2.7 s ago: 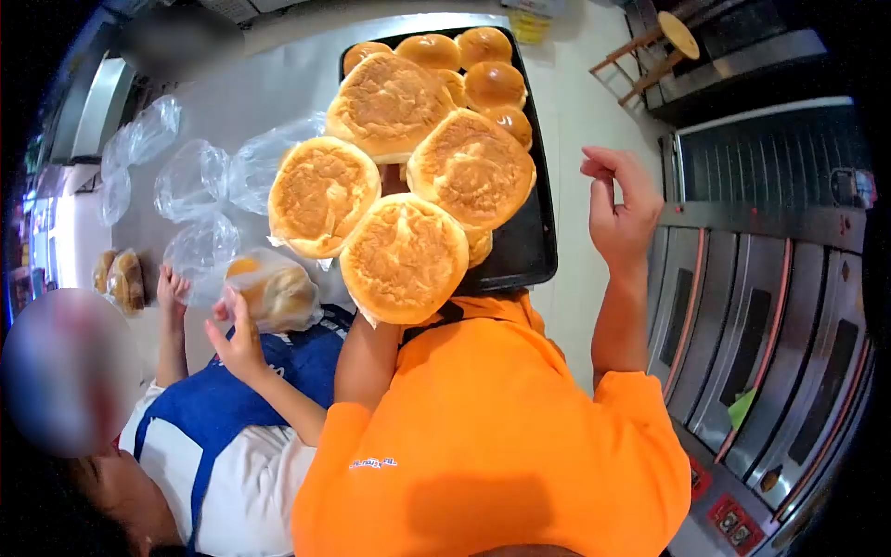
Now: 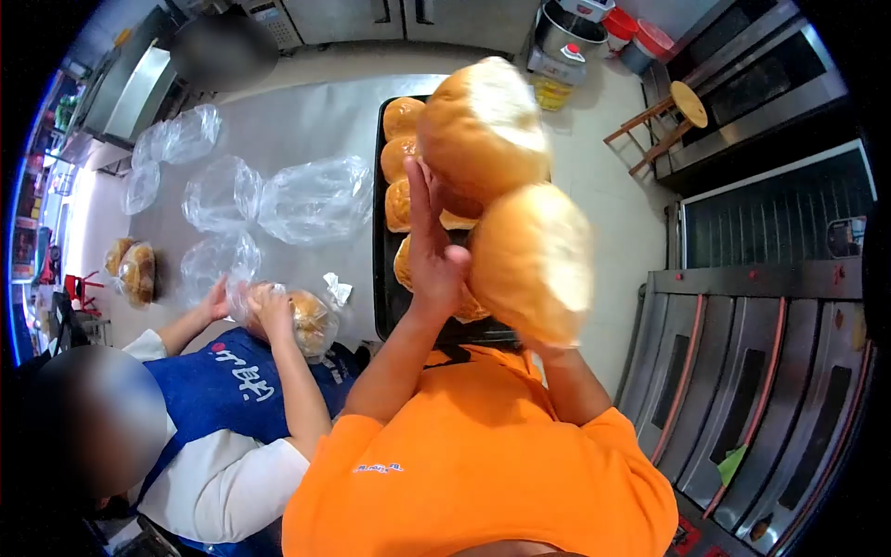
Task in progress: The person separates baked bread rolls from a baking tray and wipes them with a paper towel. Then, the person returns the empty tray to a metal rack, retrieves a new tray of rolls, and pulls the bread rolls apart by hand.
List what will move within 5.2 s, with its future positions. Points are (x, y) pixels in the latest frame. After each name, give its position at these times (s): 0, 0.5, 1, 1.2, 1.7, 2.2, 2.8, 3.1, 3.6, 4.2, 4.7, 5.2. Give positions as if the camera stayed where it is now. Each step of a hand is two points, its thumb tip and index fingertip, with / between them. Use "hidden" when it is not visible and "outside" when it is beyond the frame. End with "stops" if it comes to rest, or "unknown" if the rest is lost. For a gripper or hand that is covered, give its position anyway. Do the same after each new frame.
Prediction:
cluster of four bread rolls: (508, 195) (525, 260) (490, 220) (454, 205) (310, 198) (292, 212) (297, 218) stops
left hand: (458, 254)/(410, 159) (425, 234)/(496, 234) (445, 215)/(479, 210) (415, 216)/(442, 198) (292, 215)/(308, 204) (294, 223)/(298, 240) (288, 245)/(294, 238) (392, 271)/(385, 260) (383, 247)/(379, 247) (387, 177)/(381, 186) (392, 183)/(395, 189) (390, 200)/(391, 200)
right hand: (523, 289)/(524, 227) (577, 277)/(535, 227) (575, 223)/(537, 199) (544, 234)/(537, 207) (309, 185)/(350, 162) (302, 214)/(328, 193) (344, 206)/(348, 192) (431, 326)/(449, 270) (483, 254)/(498, 230) (511, 177)/(521, 196) (386, 174)/(376, 171) (395, 138)/(389, 133)

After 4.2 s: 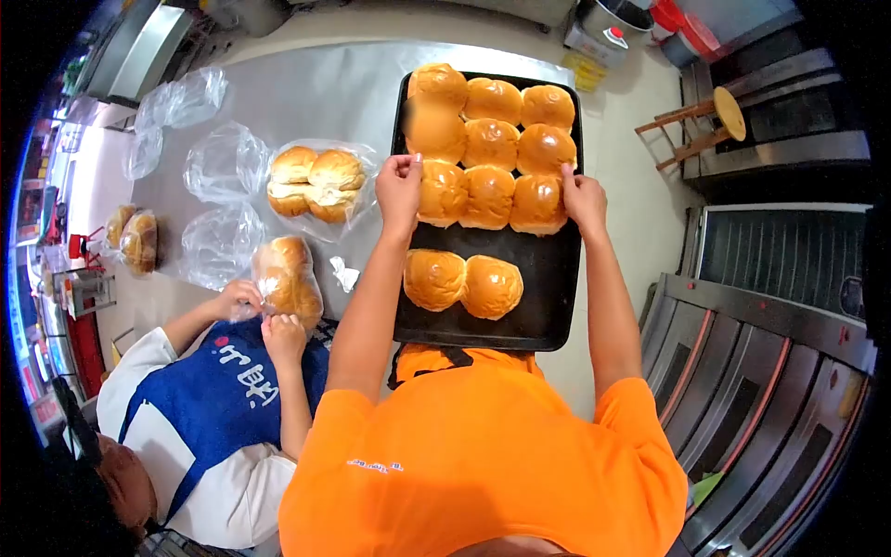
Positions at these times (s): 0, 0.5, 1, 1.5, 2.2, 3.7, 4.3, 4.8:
row of three bread rolls: (487, 196) (491, 200) (489, 194) (489, 197) (478, 202) (483, 211) stops
left hand: (420, 154)/(412, 161) (426, 161)/(428, 167) (422, 182)/(422, 181) (507, 155)/(508, 148) (582, 154)/(578, 138) (485, 189)/(485, 171) (501, 224)/(473, 192) (499, 189)/(482, 174)
right hand: (561, 167)/(567, 187) (419, 153)/(407, 148) (432, 110)/(425, 102) (563, 177)/(569, 191) (552, 194)/(550, 196) (543, 198)/(513, 179) (485, 162)/(477, 172) (493, 141)/(475, 157)

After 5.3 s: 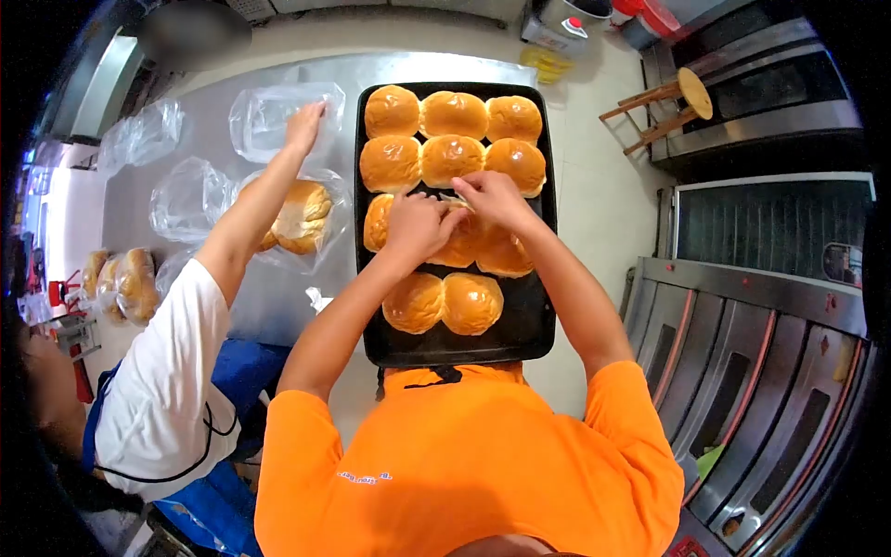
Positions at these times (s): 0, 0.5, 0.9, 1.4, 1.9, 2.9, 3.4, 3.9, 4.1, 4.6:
cluster of four bread rolls: (422, 136) (422, 136) (410, 148) (434, 188) (453, 184) (302, 200) (461, 225) (457, 252) (472, 275) (490, 302)
pair of bread rolls: (514, 142) (516, 148) (506, 146) (533, 237) (538, 235) (532, 221) (519, 178) (507, 139) stops
left hand: (462, 214)/(447, 211) (464, 275)/(473, 270) (450, 274)/(456, 278) (371, 251)/(429, 196) (408, 196)/(444, 182) (252, 284)/(297, 224) (466, 328)/(426, 265) (399, 289)/(452, 244) (368, 311)/(421, 269) (347, 300)/(399, 266)
right hand: (455, 183)/(463, 187) (534, 132)/(531, 147) (516, 130)/(496, 133) (557, 262)/(535, 214) (565, 246)/(539, 226) (558, 218)/(529, 215) (583, 248)/(514, 218) (503, 395)/(520, 346) (619, 299)/(618, 297) (619, 243)/(626, 237)

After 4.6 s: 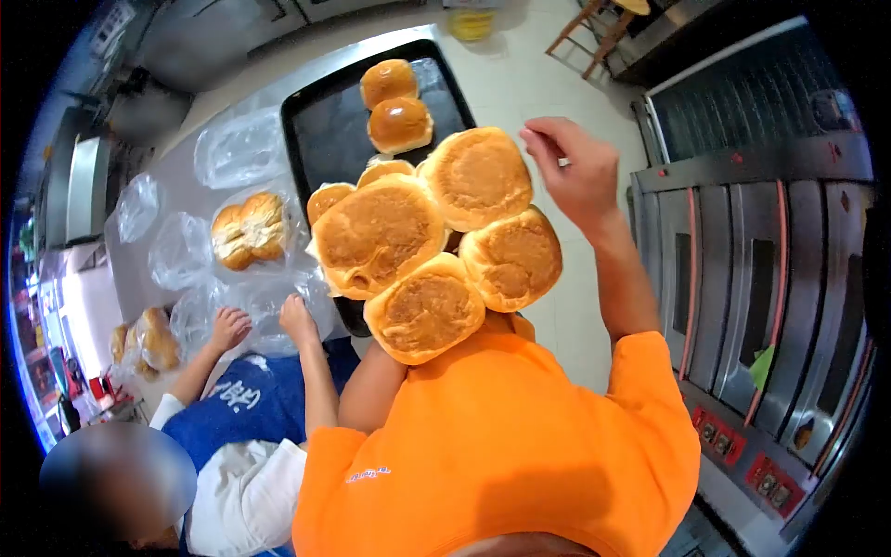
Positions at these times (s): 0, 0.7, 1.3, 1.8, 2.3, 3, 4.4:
cluster of four bread rolls: (445, 244) (420, 276) (315, 404) (314, 412) (326, 412) (556, 384) (578, 362)
crumpled white paper towel: hidden hidden hidden hidden hidden (665, 373) (703, 355)
left hand: (290, 272)/(331, 230) (382, 339)/(397, 283) (302, 441)/(301, 407) (302, 448)/(302, 422) (301, 443)/(308, 414) (529, 367)/(550, 366) (561, 340)/(579, 338)
right hand: (528, 136)/(533, 128) (547, 171)/(541, 170) (353, 334)/(347, 327) (361, 272)/(366, 263) (382, 334)/(380, 331) (645, 349)/(652, 340) (689, 335)/(693, 333)

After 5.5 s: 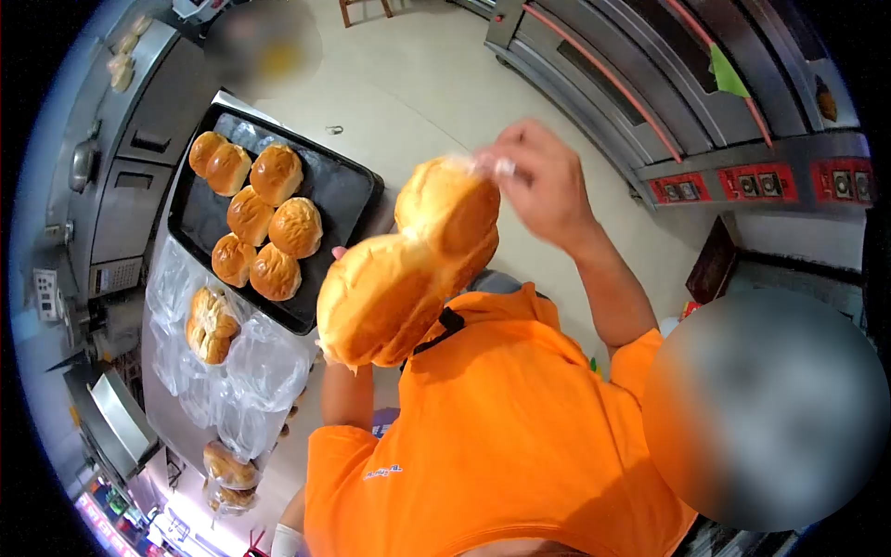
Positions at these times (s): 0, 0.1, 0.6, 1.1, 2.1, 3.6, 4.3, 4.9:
cluster of four bread rolls: (415, 262) (410, 263) (380, 269) (399, 269) (406, 257) (298, 447) (169, 429) (186, 324)
crumpled white paper towel: (494, 167) (524, 127) (507, 151) (449, 130) (495, 153) (348, 302) hidden hidden
left hand: (323, 269)/(356, 246) (322, 272)/(358, 246) (359, 272)/(393, 249) (372, 268)/(404, 246) (377, 263)/(406, 243) (323, 473)/(315, 449) (205, 455)/(183, 400) (212, 349)/(183, 332)
right hand: (500, 165)/(485, 154) (535, 124)/(525, 114) (509, 160)/(502, 132) (444, 139)/(438, 120) (491, 140)/(493, 118) (362, 303)/(354, 303) (247, 445)/(188, 416) (242, 274)/(225, 259)

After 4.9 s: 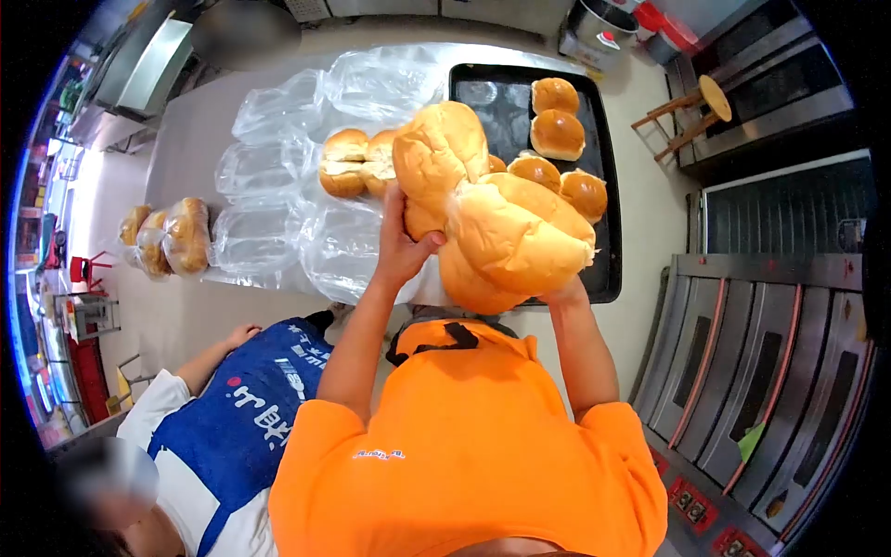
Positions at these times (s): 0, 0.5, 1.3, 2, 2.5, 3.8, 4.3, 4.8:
cluster of four bread rolls: (480, 209) (511, 236) (483, 204) (484, 200) (493, 218) (353, 247) stops
pair of bread rolls: (524, 246) (524, 246) (524, 246) (524, 246) (524, 246) (524, 246) (531, 238) (464, 225)
left hand: (447, 239)/(411, 174) (442, 238)/(471, 208) (435, 181)/(476, 183) (474, 287)/(416, 188) (401, 248)/(409, 226) (442, 244)/(435, 229) (553, 271)/(571, 212) (428, 205)/(495, 196)
right hand: (541, 251)/(525, 214) (539, 257)/(530, 213) (542, 183)/(517, 190) (574, 221)/(531, 184) (568, 221)/(531, 200) (570, 258)/(570, 248) (586, 254)/(578, 246) (556, 221)/(547, 216)

